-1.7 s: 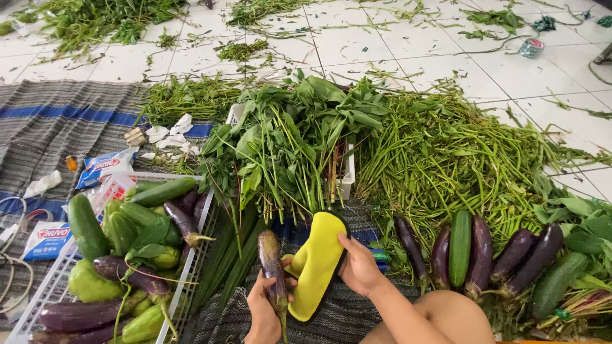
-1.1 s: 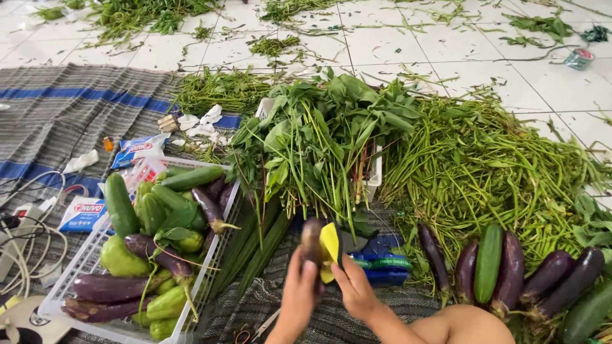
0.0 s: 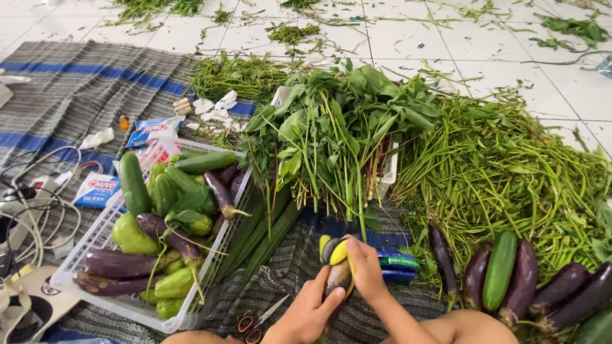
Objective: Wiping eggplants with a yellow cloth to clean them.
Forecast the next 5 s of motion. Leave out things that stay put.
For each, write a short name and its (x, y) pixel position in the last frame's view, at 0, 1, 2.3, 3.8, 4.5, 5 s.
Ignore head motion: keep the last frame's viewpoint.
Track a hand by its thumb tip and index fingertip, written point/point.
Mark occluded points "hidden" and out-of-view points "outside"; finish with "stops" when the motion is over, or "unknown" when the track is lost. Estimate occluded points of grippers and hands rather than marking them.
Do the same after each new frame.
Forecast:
purple eggplant with brown patch: (337, 281) (327, 294) (327, 271) (326, 288) (319, 266) (317, 258)
yellow and gray cloth: (337, 252) (335, 263) (345, 267) (334, 260) stops
left hand: (339, 292)/(342, 275) (326, 270)/(338, 277) (328, 273)/(334, 268) (315, 264)/(333, 266) (311, 254)/(321, 266) (314, 256)/(319, 260)
right hand: (352, 243)/(337, 247) (331, 257)/(317, 237) (345, 250)/(347, 220) (331, 269)/(329, 233) (324, 280)/(324, 240) (321, 285)/(322, 244)

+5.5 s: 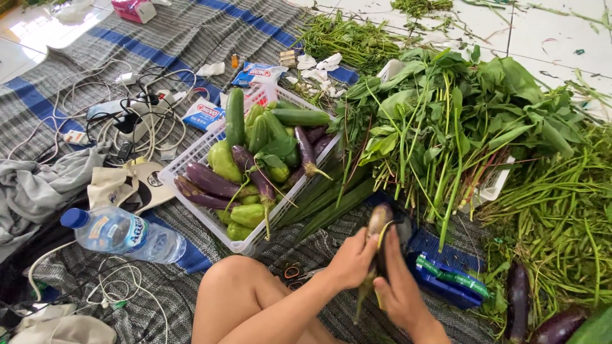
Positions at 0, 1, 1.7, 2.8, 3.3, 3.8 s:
purple eggplant with brown patch: (377, 245) (369, 254) (398, 291) (397, 287) (397, 291) (373, 237)
yellow and gray cloth: (394, 247) (387, 242) (412, 271) (401, 267) (403, 268) (377, 269)
left hand: (376, 237)/(379, 247) (371, 238)/(383, 237) (398, 284)/(388, 292) (403, 288)/(395, 286) (399, 288)/(406, 278) (361, 227)/(371, 217)
right hand: (377, 277)/(384, 232) (379, 284)/(381, 233) (437, 235)/(419, 256) (445, 245)/(413, 253) (433, 233)/(416, 252) (366, 261)/(388, 221)

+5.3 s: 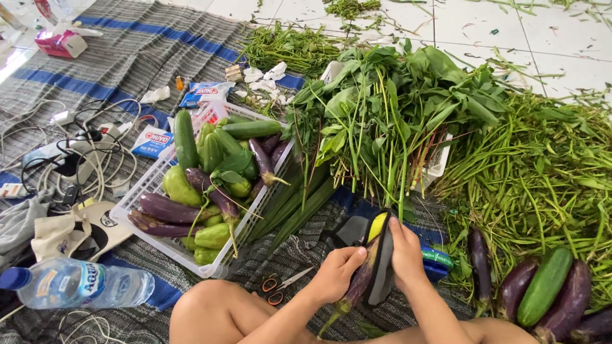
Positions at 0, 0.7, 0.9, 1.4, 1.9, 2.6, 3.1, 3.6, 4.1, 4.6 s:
purple eggplant with brown patch: (361, 275) (326, 245) (335, 253) (334, 250) (335, 260) (334, 250) (335, 252) (335, 261) (338, 262) (362, 269)
yellow and gray cloth: (377, 250) (353, 248) (348, 247) (352, 245) (351, 247) (357, 252) (350, 245) (349, 243) (354, 242) (368, 254)
left hand: (362, 253)/(362, 272) (326, 226)/(343, 243) (328, 226)/(343, 245) (326, 227)/(342, 244) (329, 232)/(337, 254) (325, 230)/(341, 242) (328, 239)/(341, 246) (329, 239)/(341, 247) (335, 243)/(346, 249) (354, 254)/(360, 270)
right hand: (396, 221)/(381, 227) (328, 280)/(321, 246) (342, 265)/(338, 224) (340, 285)/(336, 236) (345, 272)/(346, 225) (335, 298)/(331, 252) (340, 287)/(332, 243) (343, 275)/(336, 233) (341, 275)/(334, 238) (386, 226)/(366, 230)

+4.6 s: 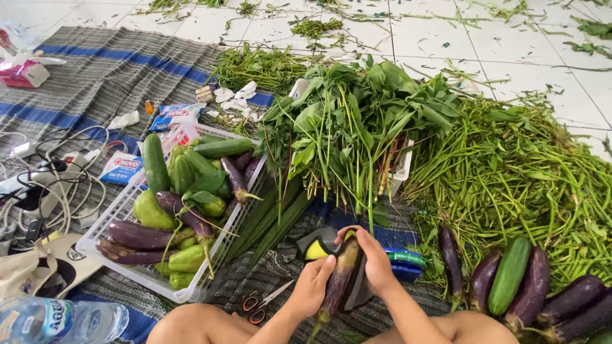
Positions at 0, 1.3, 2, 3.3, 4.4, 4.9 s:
purple eggplant with brown patch: (340, 275) (338, 275) (326, 284) (330, 273) (332, 265) (334, 261)
yellow and gray cloth: (344, 260) (344, 258) (337, 269) (342, 260) (346, 253) (348, 238)
left hand: (331, 260)/(339, 276) (333, 258)/(343, 271) (326, 259)/(334, 267) (330, 243)/(338, 257) (331, 246)/(335, 246) (331, 239)/(339, 258)
right hand: (359, 231)/(341, 236) (359, 228)/(339, 226) (325, 267)/(318, 248) (339, 251)/(354, 219) (341, 242)/(347, 216) (350, 229)/(351, 203)

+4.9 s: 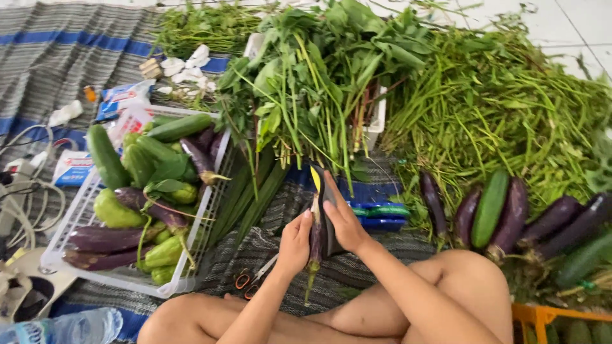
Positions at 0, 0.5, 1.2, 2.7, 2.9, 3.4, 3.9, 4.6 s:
purple eggplant with brown patch: (316, 234) (303, 231) (295, 233) (295, 219) (297, 225) (299, 228) (305, 226) (298, 225)
yellow and gray cloth: (326, 210) (309, 220) (303, 220) (299, 221) (303, 217) (305, 219) (312, 204) (304, 212)
left hand: (310, 213)/(320, 230) (295, 205)/(303, 227) (292, 206)/(301, 213) (284, 206)/(294, 212) (291, 204)/(300, 206) (290, 205)/(304, 209) (299, 209)/(311, 226) (293, 203)/(306, 211)
right hand: (326, 201)/(325, 173) (307, 222)/(301, 191) (300, 235)/(291, 208) (297, 240)/(289, 205) (302, 225)/(293, 195) (303, 227)/(296, 196) (308, 208)/(301, 179) (307, 215)/(300, 183)

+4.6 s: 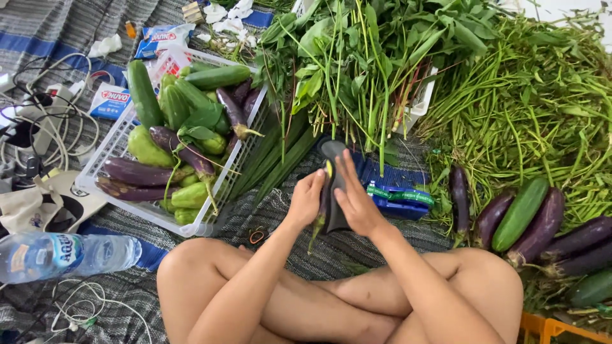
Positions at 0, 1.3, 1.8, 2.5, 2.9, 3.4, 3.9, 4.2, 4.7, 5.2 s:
purple eggplant with brown patch: (324, 196) (323, 199) (336, 217) (356, 211) (355, 220) (326, 212) (318, 206) (343, 224) (337, 211) (344, 222)
yellow and gray cloth: (335, 183) (333, 185) (342, 185) (365, 195) (372, 198) (335, 206) (327, 218) (351, 213) (350, 207) (345, 218)
left hand: (323, 174)/(333, 184) (324, 181)/(331, 197) (336, 193)/(347, 215) (360, 219)/(357, 216) (344, 200)/(356, 226) (326, 186)/(345, 210) (335, 190)/(341, 211) (347, 216)/(351, 224) (333, 196)/(346, 213) (349, 214)/(351, 230)
right hand: (337, 187)/(336, 155) (332, 194)/(324, 165) (343, 191)/(334, 169) (387, 164)/(378, 179) (383, 164)/(371, 175) (321, 205)/(333, 161) (315, 234)/(318, 189) (349, 188)/(348, 190) (349, 193)/(353, 182) (343, 200)/(348, 199)

